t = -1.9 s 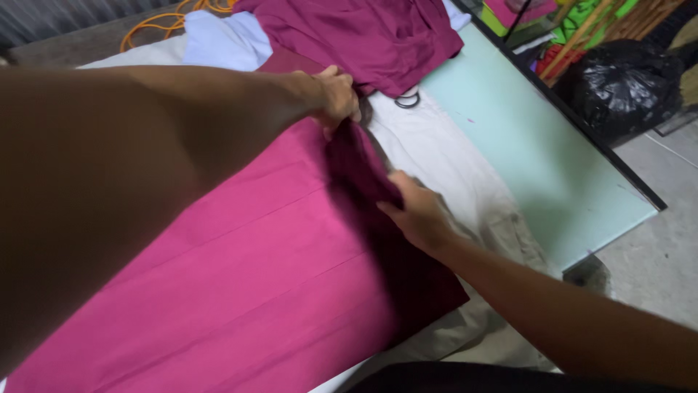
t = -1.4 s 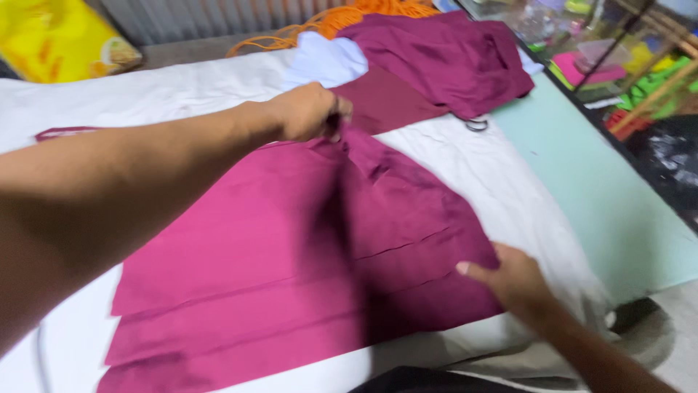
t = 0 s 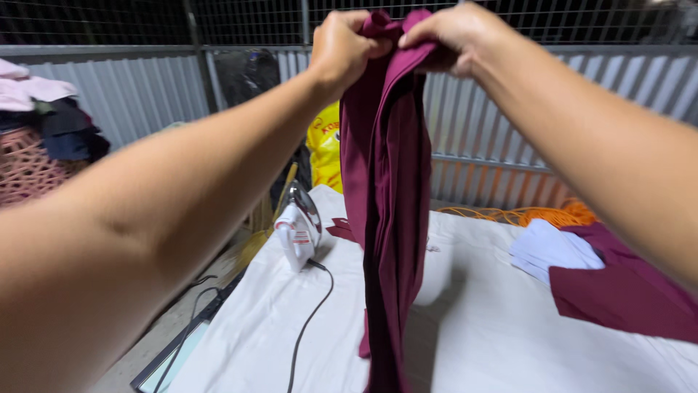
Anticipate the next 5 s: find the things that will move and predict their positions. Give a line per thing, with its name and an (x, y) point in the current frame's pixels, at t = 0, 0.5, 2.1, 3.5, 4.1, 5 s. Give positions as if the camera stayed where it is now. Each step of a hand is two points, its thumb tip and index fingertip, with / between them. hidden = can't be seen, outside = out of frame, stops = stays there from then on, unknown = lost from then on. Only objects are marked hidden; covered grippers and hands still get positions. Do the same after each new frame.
maroon pleated skirt: (387, 196) (330, 149) (484, 188) outside outside (514, 392)
left hand: (387, 46)/(389, 29) (254, 96)/(243, 95) (420, 150)/(404, 137) outside outside (340, 331)/(359, 321)
right hand: (403, 41)/(408, 36) (355, 58)/(355, 54) unknown

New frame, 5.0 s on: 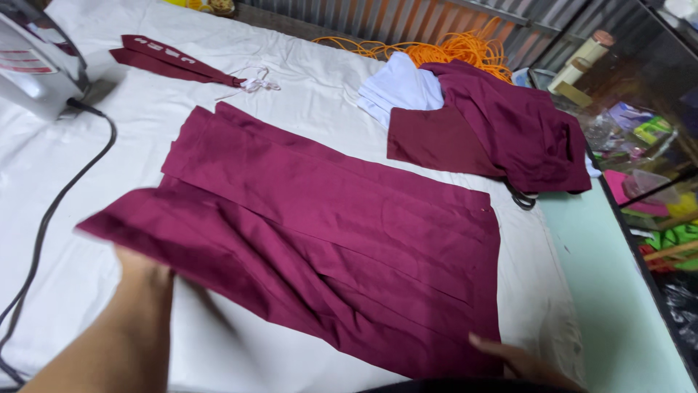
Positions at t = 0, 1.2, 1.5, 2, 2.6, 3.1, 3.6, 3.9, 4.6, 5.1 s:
maroon pleated skirt: (322, 240) (376, 258) (344, 277) (306, 271) (303, 235) (286, 240) (290, 246) (295, 247) (285, 243) (301, 239)
left hand: (116, 204)/(150, 188) (429, 292)/(442, 260) (209, 280)/(179, 271) (193, 150)/(193, 151) (162, 205)/(144, 209) (125, 238)/(138, 230) (131, 225)/(133, 231) (132, 222)/(122, 225) (78, 250)/(73, 248) (96, 261)/(111, 257)
right hand: (476, 337)/(471, 340) (448, 193)/(451, 181) (534, 283)/(538, 289) (384, 194)/(375, 174) (255, 241)/(264, 231) (299, 280)/(308, 263) (324, 264)/(321, 269) (298, 261)/(300, 264) (253, 277)/(269, 287) (239, 306)/(236, 296)

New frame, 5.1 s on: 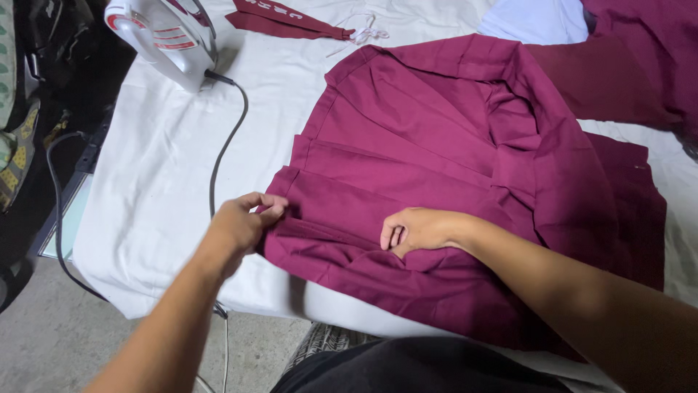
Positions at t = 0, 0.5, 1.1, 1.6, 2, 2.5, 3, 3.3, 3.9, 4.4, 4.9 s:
maroon pleated skirt: (464, 196) (458, 190) (451, 188) (448, 178) (453, 171) (446, 185) (441, 167) (445, 177) (450, 177) (438, 180) (443, 182)
left hand: (282, 207)/(286, 204) (283, 218)/(277, 207) (285, 196)/(276, 190) (297, 157)/(291, 139) (311, 136)/(309, 137) (332, 67)/(324, 83) (305, 104)/(297, 113) (316, 104)/(304, 105) (317, 107)/(302, 97) (372, 56)/(366, 53) (332, 59)/(330, 68)
right hand: (394, 256)/(387, 246) (406, 241)/(404, 245) (477, 248)/(481, 248) (429, 192)/(437, 183) (423, 175)/(429, 173) (476, 155)/(459, 166) (523, 147)/(559, 151) (521, 169)/(520, 178) (547, 179)/(553, 195) (486, 136)/(469, 145) (537, 153)/(538, 146)

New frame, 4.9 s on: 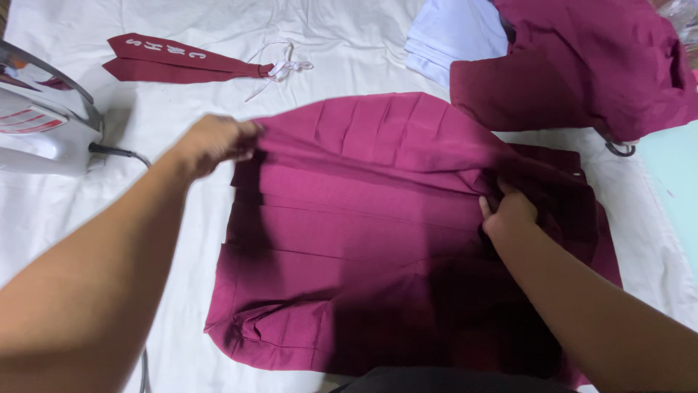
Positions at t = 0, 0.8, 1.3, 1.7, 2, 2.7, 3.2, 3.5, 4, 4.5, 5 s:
maroon pleated skirt: (414, 240) (416, 246) (403, 243) (412, 209) (408, 216) (402, 210) (407, 217) (405, 216) (403, 216) (405, 218) (409, 223)
left hand: (258, 127)/(258, 135) (253, 151)/(244, 155) (307, 169)/(308, 115) (269, 71)/(258, 76) (276, 99)/(261, 80) (252, 96)/(255, 89) (274, 101)/(265, 103) (261, 93)/(254, 101) (253, 111)/(254, 109) (264, 102)/(266, 103) (232, 142)/(225, 152)
right hand: (502, 185)/(501, 175) (478, 193)/(477, 199) (480, 95)/(482, 101) (403, 49)/(418, 26) (388, 142)/(395, 113) (382, 128)/(377, 121) (370, 148)/(362, 139) (368, 148)/(359, 142) (330, 182)/(324, 144) (328, 202)/(320, 175) (340, 248)/(330, 209)

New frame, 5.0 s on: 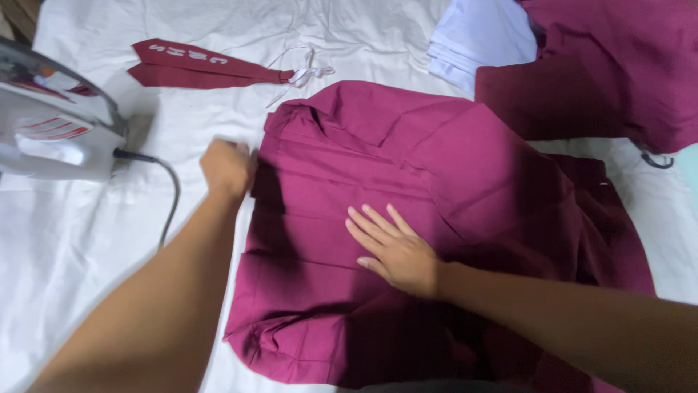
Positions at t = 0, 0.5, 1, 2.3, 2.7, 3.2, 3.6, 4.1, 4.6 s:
maroon pleated skirt: (431, 235) (433, 245) (449, 260) (450, 293) (424, 321) (451, 323) (458, 315) (456, 281) (466, 276)
left hand: (251, 147)/(244, 157) (255, 192)/(246, 199) (343, 308)/(338, 256) (224, 351)/(233, 350) (265, 372)/(257, 350) (251, 353)/(242, 355) (236, 334)/(235, 354) (244, 335)/(251, 322) (249, 295)/(252, 297)
right hand: (360, 259)/(350, 219) (383, 271)/(388, 221) (383, 349)/(380, 295) outside/(345, 380) (438, 344)/(432, 326) (302, 359)/(293, 339) (499, 374)/(471, 375) outside/(606, 392) outside

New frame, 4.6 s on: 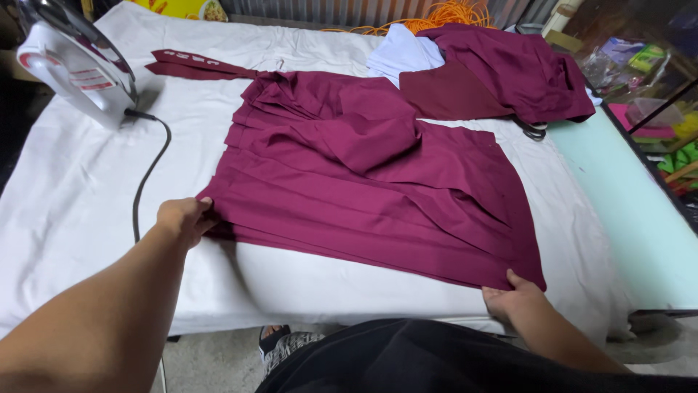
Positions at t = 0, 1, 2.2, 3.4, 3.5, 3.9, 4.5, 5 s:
maroon pleated skirt: (371, 180) (362, 187) (364, 192) (374, 193) (370, 193) (367, 186) (366, 174) (344, 164)
left hand: (207, 196)/(210, 204) (209, 212)/(184, 206) (203, 197)/(203, 201) (206, 199)/(203, 211) (201, 202)/(193, 213) (252, 147)/(235, 143) (328, 126)/(332, 158) (325, 126)/(339, 156)
right hand: (521, 277)/(503, 292) (479, 278)/(486, 298) (509, 247)/(496, 256) (515, 218)/(518, 231) (513, 217)/(520, 229) (472, 202)/(495, 182) (367, 210)/(375, 176) (332, 204)/(318, 156)

